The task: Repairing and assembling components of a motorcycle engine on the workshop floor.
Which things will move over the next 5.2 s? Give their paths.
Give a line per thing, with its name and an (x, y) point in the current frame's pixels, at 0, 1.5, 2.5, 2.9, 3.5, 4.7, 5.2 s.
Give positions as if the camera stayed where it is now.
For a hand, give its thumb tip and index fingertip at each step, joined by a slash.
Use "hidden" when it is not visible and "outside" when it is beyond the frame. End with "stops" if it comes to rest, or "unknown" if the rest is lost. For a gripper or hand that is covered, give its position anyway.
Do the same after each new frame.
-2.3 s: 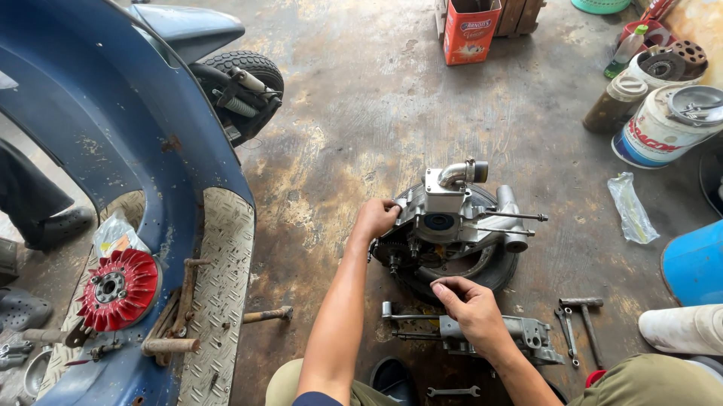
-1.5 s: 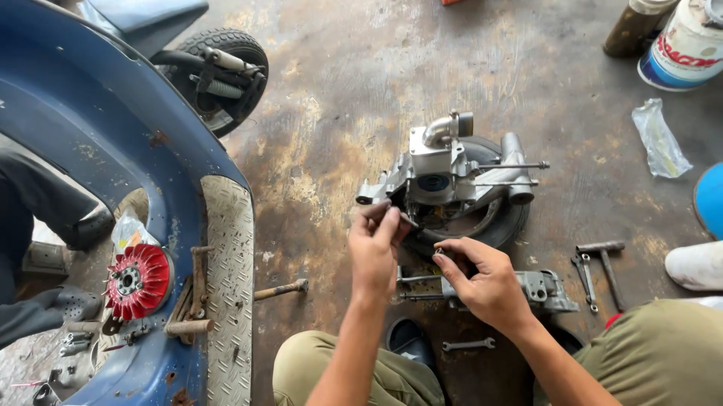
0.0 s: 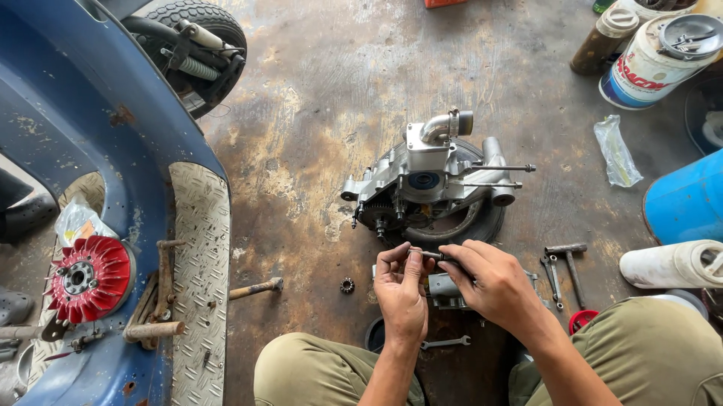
long steel bolt: (430, 255) (426, 260) (303, 235) (270, 236) (260, 244) (403, 266) (404, 266)
small steel hex nut: (441, 256) hidden hidden hidden hidden (410, 267) (411, 267)
left hand: (416, 257)/(410, 248) (408, 257)/(411, 252) (285, 244)/(295, 240) (257, 245)/(258, 237) (263, 241)/(258, 226) (395, 271)/(390, 256) (399, 271)/(393, 258)
right hand: (446, 268)/(444, 249) (459, 249)/(457, 272) (392, 250)/(382, 243) (354, 277)/(354, 274) (367, 280)/(371, 282) (417, 276)/(417, 264) (417, 277)/(418, 264)

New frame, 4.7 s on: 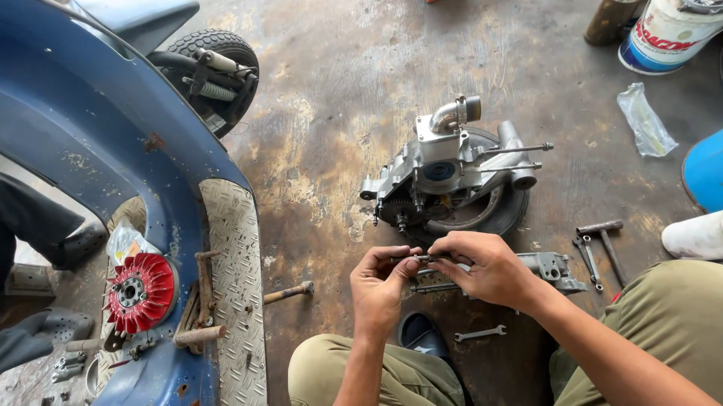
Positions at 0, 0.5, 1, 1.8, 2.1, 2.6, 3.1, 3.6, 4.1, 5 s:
long steel bolt: (420, 258) (422, 258) (420, 257) (419, 259) (420, 259) (421, 262) (418, 260) (419, 261) (424, 259) (440, 262)
left hand: (414, 264)/(407, 250) (417, 264)/(410, 251) (417, 263)/(417, 255) (415, 264)/(415, 258) (415, 265)/(414, 257) (422, 264)/(420, 260) (413, 261)/(415, 260) (412, 260)/(413, 257) (419, 264)/(409, 254) (426, 265)/(422, 258)
right hand: (435, 267)/(433, 255) (435, 267)/(435, 255) (447, 242)/(434, 244) (443, 262)/(434, 251) (438, 265)/(430, 260) (437, 252)/(445, 276) (433, 278)/(428, 254) (433, 263)/(419, 254) (433, 273)/(427, 257) (453, 276)/(447, 261)

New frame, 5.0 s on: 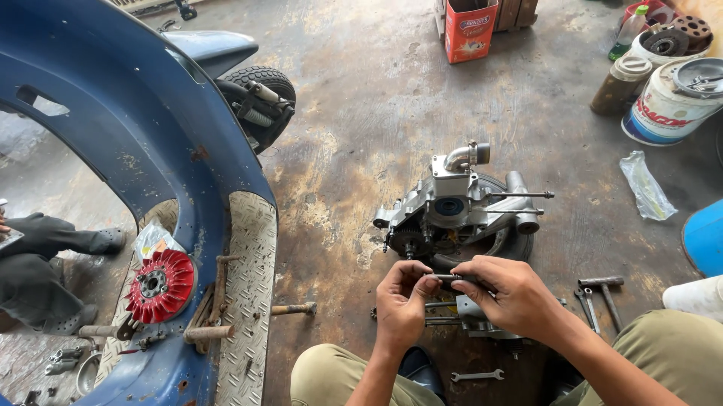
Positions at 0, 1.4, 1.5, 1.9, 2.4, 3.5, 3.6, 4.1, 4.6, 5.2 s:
long steel bolt: (447, 277) (621, 371) (615, 366) (605, 358) hidden hidden hidden hidden hidden hidden
small steel hex nut: (430, 276) hidden hidden hidden hidden (473, 294) (470, 294) (460, 295) (451, 295) (445, 295)
short dark bolt: hidden hidden hidden hidden hidden (480, 297) (478, 297) (475, 293) (472, 289) (456, 295)
left hand: (435, 280)/(431, 273) outside outside outside (636, 251)/(648, 247) (473, 301)/(469, 282) (470, 300)/(466, 281) (455, 301)/(453, 291) (448, 299)/(446, 296) (442, 300)/(441, 290)
right hand: (458, 290)/(455, 276) (633, 380)/(633, 384) (628, 376)/(630, 379) (609, 374)/(612, 369) (619, 374)/(618, 366) (501, 276)/(464, 271) (492, 282)/(461, 273) (471, 295)/(459, 277) (472, 291)/(474, 285) (459, 304)/(456, 289)

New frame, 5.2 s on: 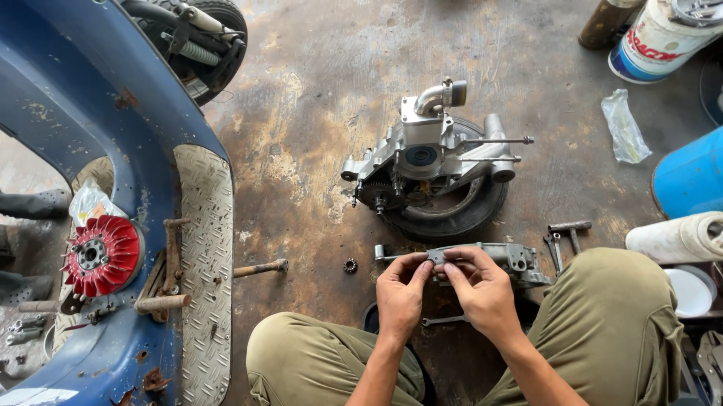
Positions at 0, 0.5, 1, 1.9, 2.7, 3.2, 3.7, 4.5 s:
short dark bolt: (445, 262) (442, 266) (435, 271) (633, 301) (588, 299) hidden hidden hidden
left hand: (429, 267)/(429, 256) (433, 273)/(435, 262) (424, 276)/(424, 266) (614, 309)/(607, 256) outside/(714, 273) (722, 287)/(709, 275) (591, 241)/(588, 240) (345, 169)/(352, 165)
right hand: (447, 271)/(444, 256) (442, 275)/(439, 264) (439, 284)/(431, 269) (630, 314)/(633, 297) (582, 298)/(586, 297) (599, 307)/(605, 307) (675, 279)/(666, 276) (369, 212)/(357, 217)

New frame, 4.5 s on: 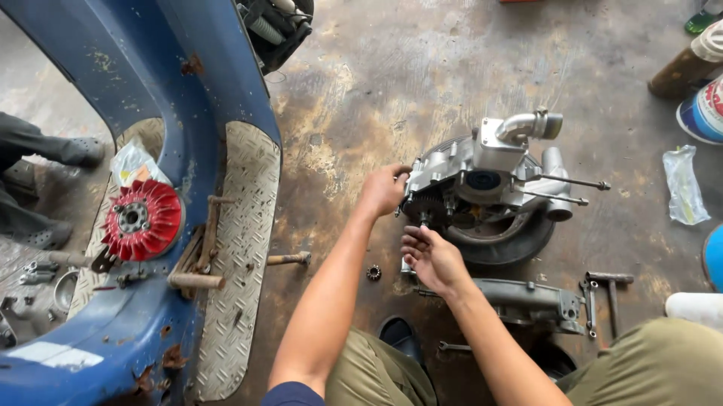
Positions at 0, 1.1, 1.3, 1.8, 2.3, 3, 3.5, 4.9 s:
right hand: (423, 227)/(409, 230) (414, 193)/(413, 199) (422, 191)/(413, 198) (418, 197)/(413, 201) (420, 192)/(413, 199) stops

